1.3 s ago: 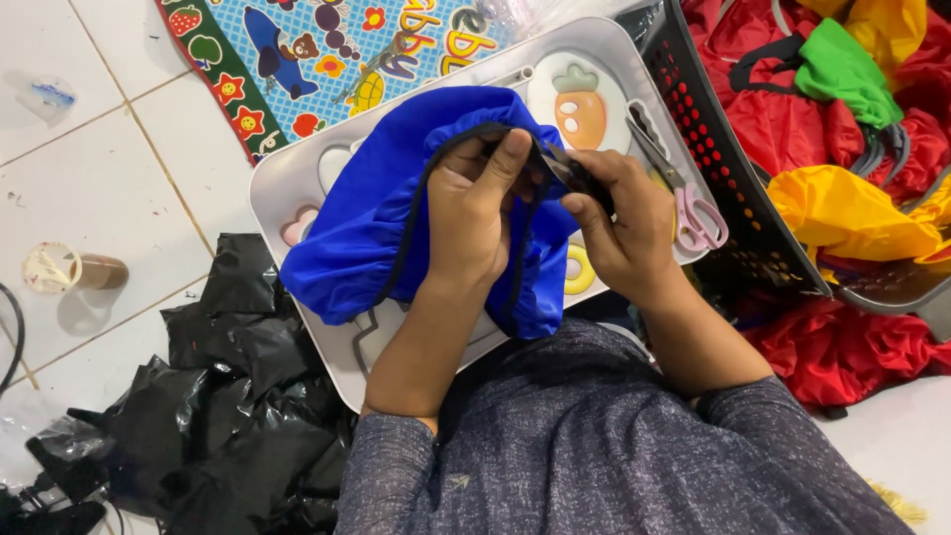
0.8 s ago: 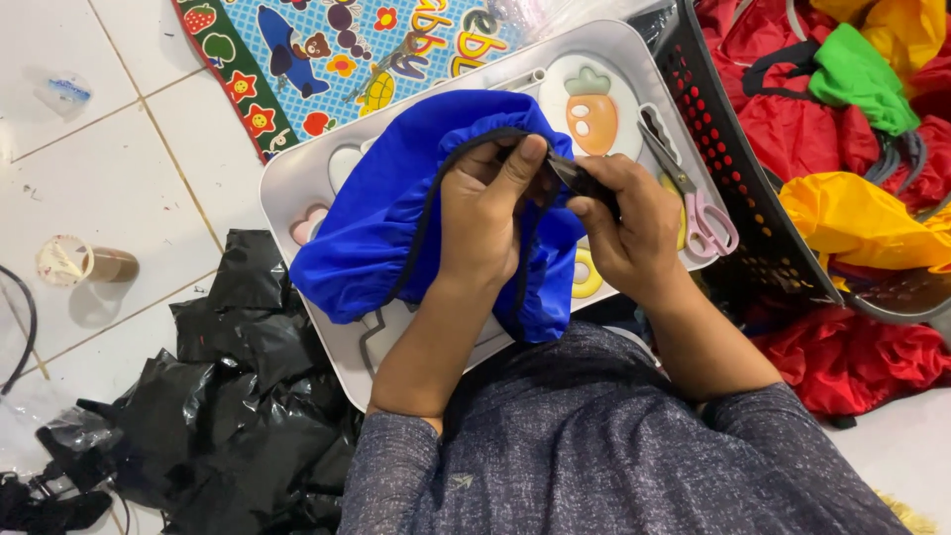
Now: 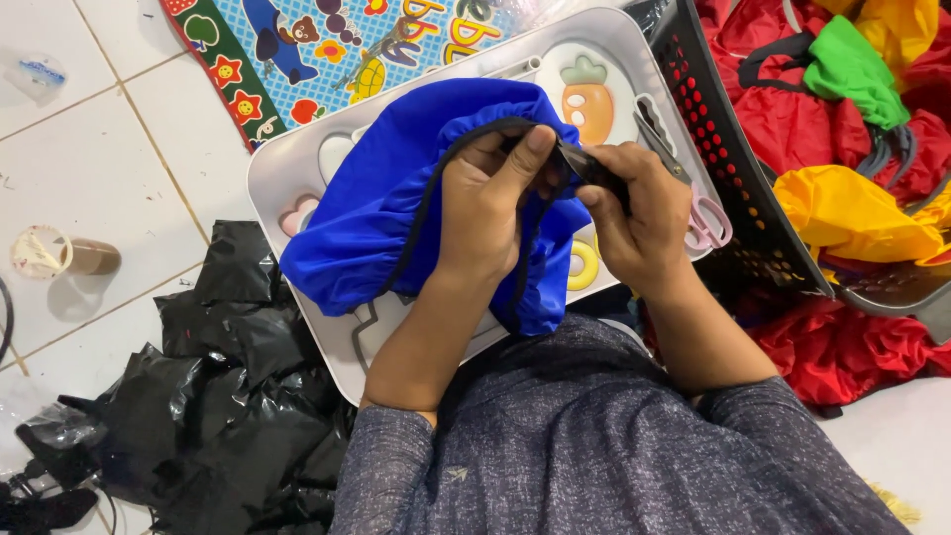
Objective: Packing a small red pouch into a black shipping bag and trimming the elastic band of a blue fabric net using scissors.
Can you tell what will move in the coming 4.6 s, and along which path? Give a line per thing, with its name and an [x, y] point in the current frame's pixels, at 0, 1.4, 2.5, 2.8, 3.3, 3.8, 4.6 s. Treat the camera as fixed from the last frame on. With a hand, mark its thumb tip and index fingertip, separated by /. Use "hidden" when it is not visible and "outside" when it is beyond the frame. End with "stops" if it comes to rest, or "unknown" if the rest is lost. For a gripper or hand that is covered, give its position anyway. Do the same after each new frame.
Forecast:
blue fabric cover with black elastic trim: [413, 193] [417, 190] [421, 193] [418, 192] [422, 188] [426, 187] [433, 187]
black thread snips: [591, 169] [599, 170] [626, 135] [600, 158] [600, 160] [605, 160] [635, 153]
right hand: [578, 191]/[592, 155] [581, 186]/[599, 152] [598, 140]/[611, 102] [579, 173]/[596, 134] [584, 168]/[591, 150] [587, 172]/[597, 158] [583, 166]/[615, 120]

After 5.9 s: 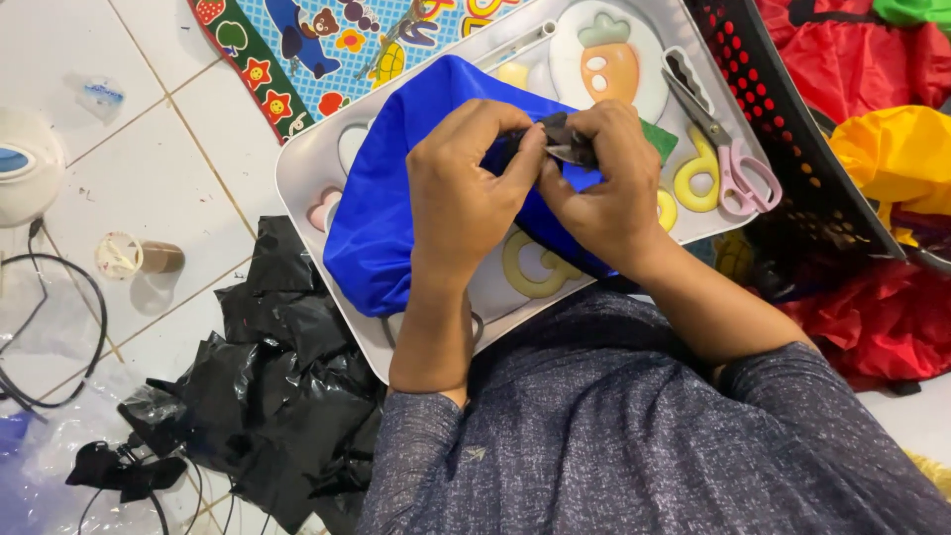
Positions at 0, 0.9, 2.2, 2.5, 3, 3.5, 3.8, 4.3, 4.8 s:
blue fabric cover with black elastic trim: [409, 163] [509, 195] [417, 167] stops
black thread snips: [574, 150] [636, 76] [600, 129] [583, 130] [596, 130] [583, 132] [599, 136] [605, 129] [602, 138]
left hand: [535, 135]/[529, 132] [543, 138]/[548, 128] [534, 126]/[538, 111] [534, 125]/[540, 105] [531, 125]/[535, 110] [534, 130]/[542, 116] [536, 133]/[544, 120] [547, 131]/[557, 122] [539, 134]/[540, 122]
right hand: [548, 162]/[562, 133] [640, 97]/[628, 46] [579, 142]/[598, 119] [569, 143]/[591, 119] [578, 143]/[597, 119] [570, 149]/[588, 121] [579, 153]/[597, 118] [583, 146]/[598, 123] [589, 152]/[596, 127]

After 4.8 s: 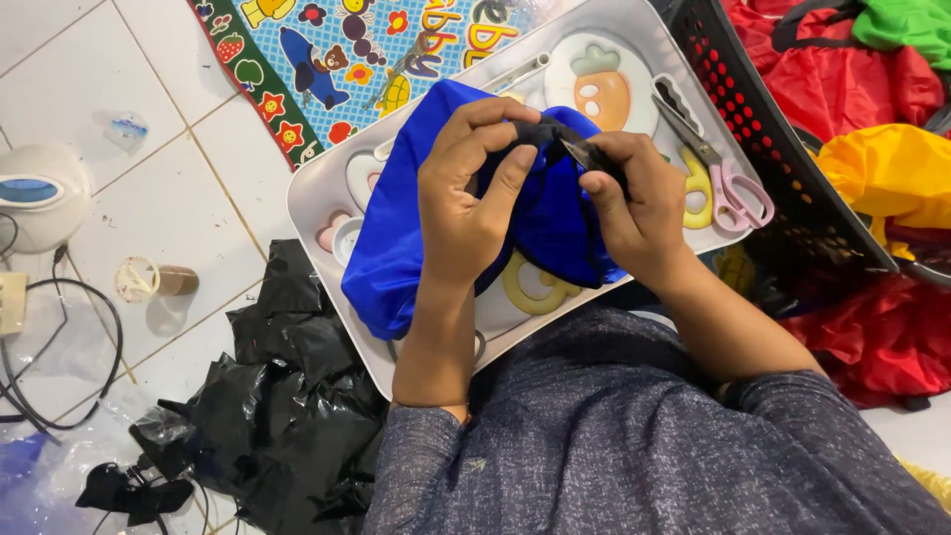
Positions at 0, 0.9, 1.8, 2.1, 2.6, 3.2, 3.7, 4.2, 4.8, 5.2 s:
blue fabric cover with black elastic trim: [416, 190] [420, 198] [506, 218] [511, 219] [512, 224] [513, 226] [512, 225] [516, 227] [515, 220] [418, 193]
black thread snips: [594, 159] [588, 151] [591, 150] [594, 157] [608, 167] [585, 171] [587, 177] [588, 178] [637, 135] [601, 149]
left hand: [533, 156]/[533, 146] [528, 144]/[530, 152] [527, 144]/[535, 133] [540, 146]/[547, 137] [530, 153]/[544, 152] [528, 163]/[547, 158] [532, 164]/[554, 162] [535, 167]/[557, 165] [539, 155]/[555, 146] [533, 144]/[538, 138]
right hand: [582, 173]/[589, 150] [594, 165]/[576, 153] [579, 162]/[579, 136] [574, 170]/[575, 141] [590, 187]/[596, 142] [572, 190]/[575, 145] [576, 199]/[575, 151] [569, 196]/[575, 154] [642, 158]/[626, 128] [594, 165]/[593, 145]

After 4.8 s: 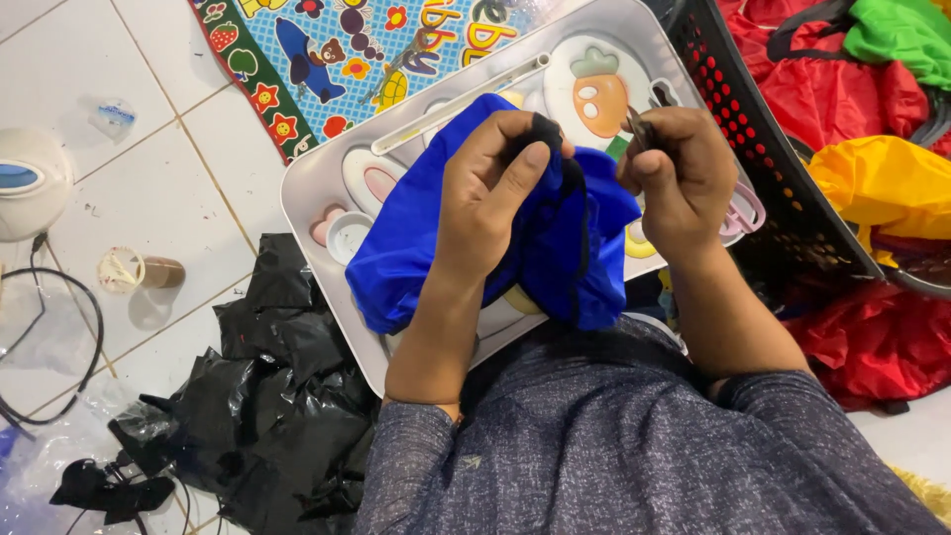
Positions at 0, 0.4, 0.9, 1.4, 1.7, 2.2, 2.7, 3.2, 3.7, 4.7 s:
blue fabric cover with black elastic trim: [520, 215] [424, 186] [425, 184] [423, 183] [424, 185] [424, 187] [423, 185] [424, 187] [429, 191] [479, 208]
black thread snips: [642, 134] [606, 147] [590, 153] [588, 153] [590, 159] [589, 160] [589, 159] [593, 155] [636, 138] [551, 82]
left hand: [546, 151]/[562, 142] [539, 139]/[545, 133] [547, 146]/[550, 145] [549, 144]/[552, 138] [552, 143]/[555, 134] [549, 143]/[552, 133] [548, 143]/[551, 134] [550, 145]/[553, 135] [566, 176]/[571, 171] [487, 161]/[502, 148]
right hand: [647, 157]/[630, 127] [600, 162]/[599, 143] [585, 167]/[578, 156] [580, 167]/[579, 156] [590, 171]/[573, 161] [576, 173]/[583, 151] [578, 169]/[583, 152] [589, 165]/[591, 148] [595, 163]/[612, 121] [518, 105]/[529, 113]

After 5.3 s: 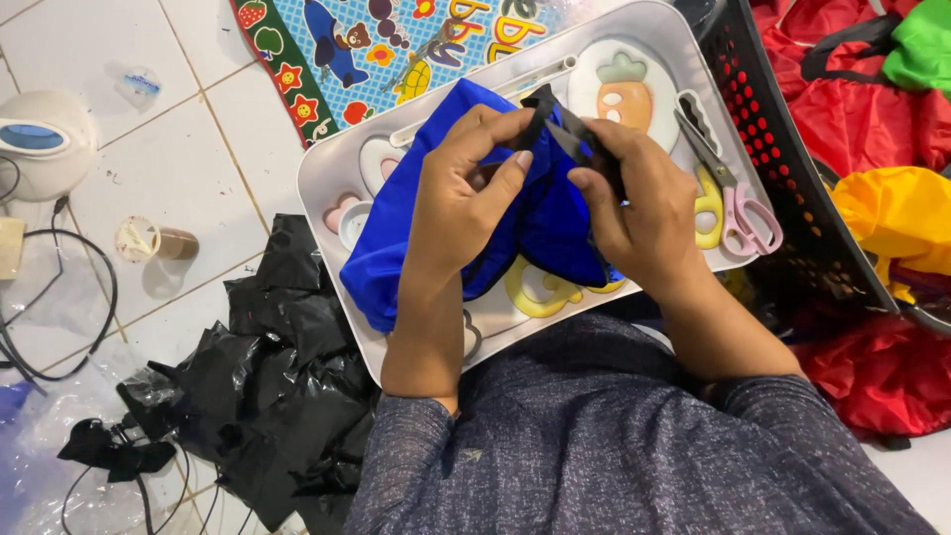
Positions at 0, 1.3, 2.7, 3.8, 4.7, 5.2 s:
blue fabric cover with black elastic trim: [513, 201] [450, 221] [432, 233] [427, 245] stops
black thread snips: [585, 146] [579, 174] [514, 240] [541, 161] [504, 254] [522, 217]
left hand: [527, 161]/[542, 120] [533, 257]/[530, 231] [491, 271]/[484, 235] [483, 282]/[482, 271] [467, 285]/[471, 250] [486, 288]/[483, 258]
right hand: [575, 170]/[591, 126] [550, 198]/[555, 194] [518, 256]/[518, 228] [510, 183]/[520, 191] [507, 267]/[506, 240] [498, 238]/[498, 229]

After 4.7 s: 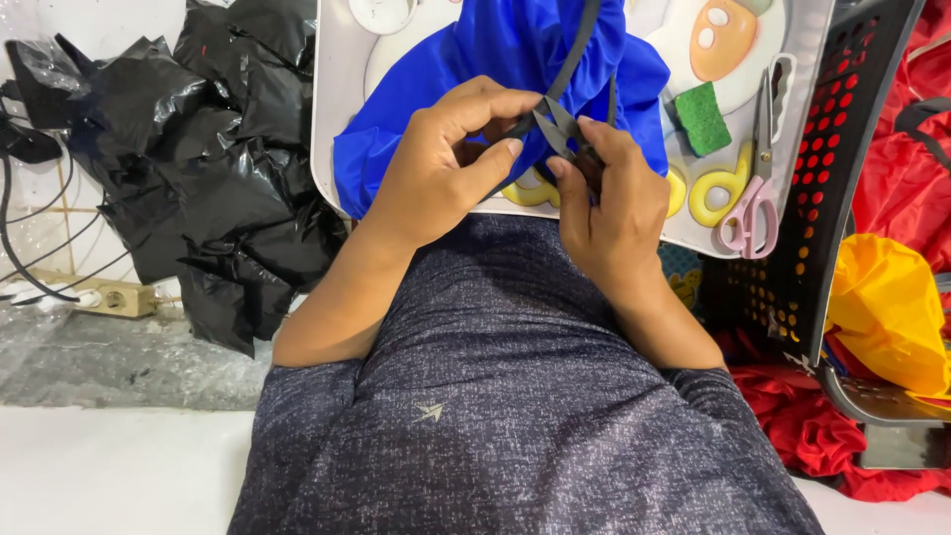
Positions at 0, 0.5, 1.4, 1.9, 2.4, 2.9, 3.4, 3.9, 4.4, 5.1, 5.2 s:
blue fabric cover with black elastic trim: [505, 62] [497, 70] [509, 76] [521, 75] [520, 77] [523, 73] [532, 72] [541, 80] [503, 57] stops
black thread snips: [571, 141] [619, 109] [661, 46] [571, 137] [564, 150] [606, 110] [694, 69] [675, 89] [657, 109] [560, 120] [557, 118]
left hand: [516, 150]/[548, 110] [535, 166]/[559, 128] [499, 145]/[535, 110] [497, 143]/[533, 110] [506, 154]/[544, 109] [533, 176]/[554, 140] [452, 109]/[438, 132] [403, 91]/[466, 62] [456, 86]/[465, 106] [448, 105]/[495, 95] [451, 112]/[493, 117]
right hand: [561, 158]/[588, 124] [578, 117]/[579, 108] [660, 75]/[640, 46] [561, 149]/[579, 123] [553, 162]/[575, 130] [550, 125]/[577, 135] [636, 71]/[645, 99] [625, 78]/[633, 119] [611, 101]/[619, 131] [540, 130]/[564, 100] [539, 126]/[566, 101]

